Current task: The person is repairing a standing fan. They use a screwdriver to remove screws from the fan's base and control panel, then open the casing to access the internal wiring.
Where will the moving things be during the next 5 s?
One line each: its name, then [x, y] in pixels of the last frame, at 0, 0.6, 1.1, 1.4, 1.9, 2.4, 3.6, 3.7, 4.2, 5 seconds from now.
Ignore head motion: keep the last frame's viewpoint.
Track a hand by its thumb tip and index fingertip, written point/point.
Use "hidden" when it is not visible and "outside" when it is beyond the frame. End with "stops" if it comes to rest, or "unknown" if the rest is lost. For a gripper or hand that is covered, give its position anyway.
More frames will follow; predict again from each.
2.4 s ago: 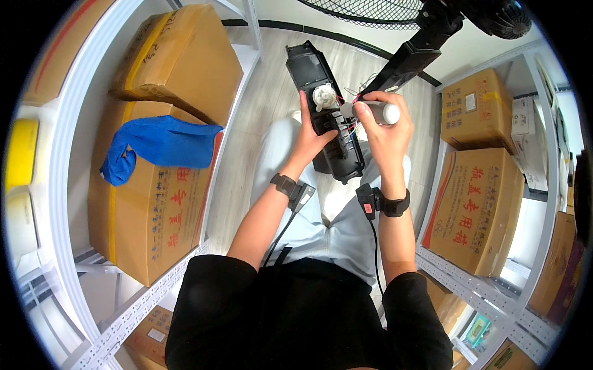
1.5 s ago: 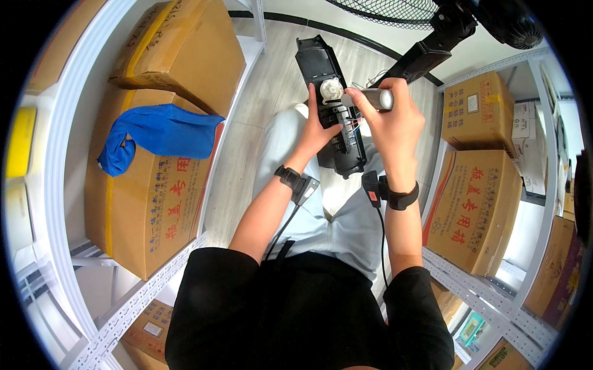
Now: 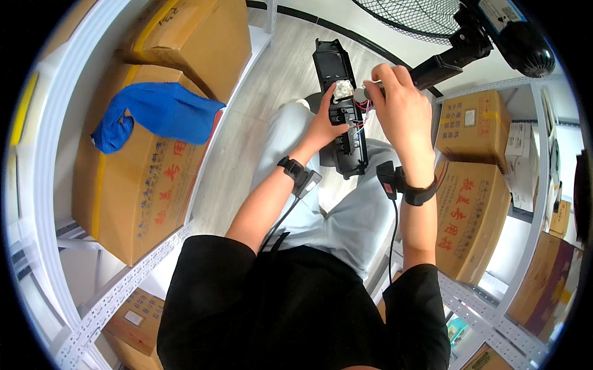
grey-handled screwdriver: [369, 93] [365, 90] [366, 90] [367, 91] [372, 91] [372, 92] [398, 119] [398, 119] [401, 122] [429, 121]
left hand: [349, 128]/[333, 85] [348, 128]/[332, 84] [349, 129]/[334, 85] [349, 128]/[333, 85] [349, 128]/[334, 84] [348, 128]/[335, 84] [348, 126]/[349, 110] [348, 126]/[349, 112] [350, 122]/[349, 116] [350, 119]/[350, 117]
right hand: [372, 91]/[382, 80] [367, 84]/[379, 72] [374, 86]/[378, 73] [365, 93]/[373, 75] [377, 93]/[384, 73] [376, 91]/[387, 80] [410, 119]/[424, 114] [411, 120]/[424, 116] [415, 124]/[428, 120] [448, 123]/[457, 121]

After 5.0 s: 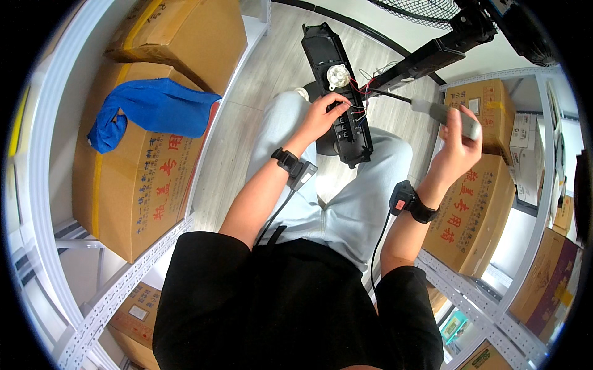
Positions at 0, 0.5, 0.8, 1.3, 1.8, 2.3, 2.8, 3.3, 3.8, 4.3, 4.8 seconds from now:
grey-handled screwdriver: [430, 108] [362, 110] [357, 110] [358, 103] [348, 58] [403, 88] [406, 124] [400, 90] [389, 77] [389, 78] [393, 67]
left hand: [347, 106]/[348, 104] [342, 102]/[346, 102] [340, 101]/[344, 102] [339, 99]/[346, 103] [350, 111]/[352, 112] [347, 113]/[351, 100] [344, 110]/[340, 82] [347, 111]/[311, 70] stops
right hand: [451, 110]/[460, 108] [354, 111]/[353, 94] [349, 112]/[347, 97] [350, 105]/[353, 94] [341, 61]/[344, 50] [395, 76]/[410, 71] [413, 118]/[419, 117] [405, 90]/[415, 86] [391, 74]/[403, 71] [391, 76]/[401, 72] [397, 58]/[417, 56]

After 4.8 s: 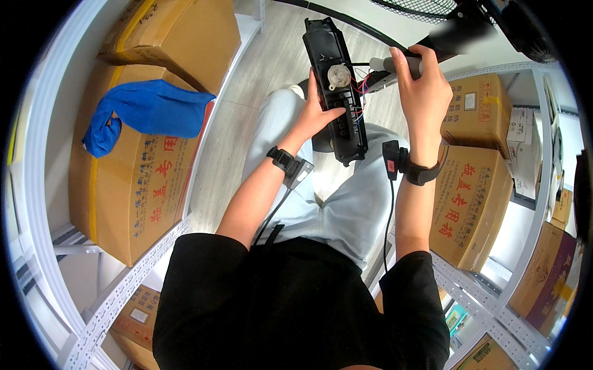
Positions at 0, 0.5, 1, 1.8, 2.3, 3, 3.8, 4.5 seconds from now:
grey-handled screwdriver: [389, 64] [389, 62] [383, 62] [384, 60] [385, 61] [387, 60] [388, 60] [399, 81]
right hand: [394, 54]/[414, 52] [393, 59]/[404, 49] [387, 57]/[396, 46] [387, 51]/[396, 38] [391, 58]/[403, 43] [390, 58]/[403, 40] [395, 56]/[406, 45] [410, 77]/[425, 69]

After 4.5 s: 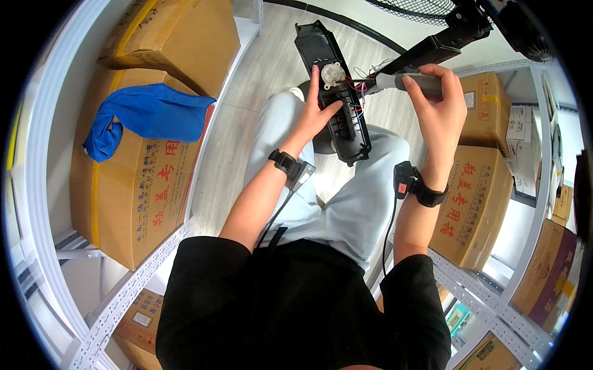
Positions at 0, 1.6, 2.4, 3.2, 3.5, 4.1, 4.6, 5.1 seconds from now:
grey-handled screwdriver: [398, 82] [349, 104] [337, 51] [464, 173] [478, 223] [480, 226] stops
round white timer mechanism: [333, 75] [332, 76] [334, 78] [323, 74] stops
black push-button switch assembly: [347, 117] [344, 124] [350, 121] [340, 123] [333, 112] [329, 110] [329, 108] [335, 109]
left hand: [340, 103]/[313, 66] [339, 108]/[339, 100] [345, 115]/[342, 112] [332, 104]/[330, 103] [325, 98]/[322, 98] [322, 95]/[317, 95] [321, 94]/[317, 94] [328, 98]/[324, 97]
right hand: [409, 78]/[424, 70] [342, 109]/[343, 95] [333, 54]/[336, 43] [451, 170]/[462, 166] [470, 218]/[478, 216] [475, 219]/[482, 222] [473, 218]/[480, 219] [475, 214]/[482, 214]

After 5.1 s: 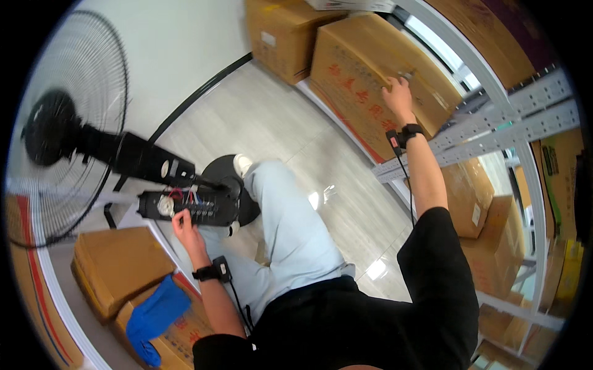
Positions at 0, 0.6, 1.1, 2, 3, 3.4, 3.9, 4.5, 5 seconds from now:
black control panel cover: [188, 206] [185, 209] [183, 214] [175, 224] [176, 222] [179, 221] [174, 223] [172, 226] [171, 219]
round white timer mechanism: [166, 205] [167, 204] [165, 214] hidden hidden hidden hidden [183, 186] hidden
black push-button switch assembly: [200, 206] [205, 209] [204, 215] [194, 222] [192, 225] [197, 224] [186, 204] [177, 195] [170, 187]
small silver screws: hidden hidden hidden [147, 227] [150, 221] [152, 221] [149, 223] [147, 221] [143, 211]
left hand: [187, 209]/[186, 211] [192, 209]/[191, 211] [194, 216]/[193, 218] [183, 222]/[183, 224] [185, 222]/[184, 222] [185, 223]/[184, 224] [182, 224]/[161, 217] [178, 228]/[149, 234] [169, 222]/[151, 222]
right hand: [387, 88]/[392, 78] [201, 191]/[192, 185] [175, 211]/[157, 212] [180, 215]/[167, 210] [183, 226]/[186, 211] [183, 227]/[188, 210] [177, 203]/[187, 190] [184, 196]/[186, 183] [190, 206]/[187, 215]

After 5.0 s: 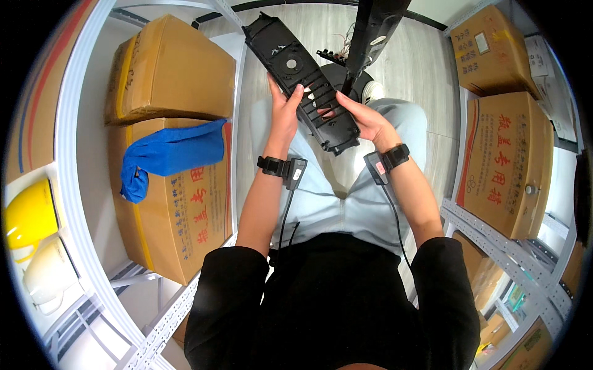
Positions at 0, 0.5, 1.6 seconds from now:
black control panel cover: [302, 82] [321, 87] [306, 81]
small silver screws: [278, 50] [293, 57] [276, 80]
left hand: [300, 84]/[273, 67] [256, 60]/[281, 48] [262, 68]/[272, 61]
right hand: [337, 91]/[321, 94] [347, 106]/[336, 95] [333, 111]/[329, 89]

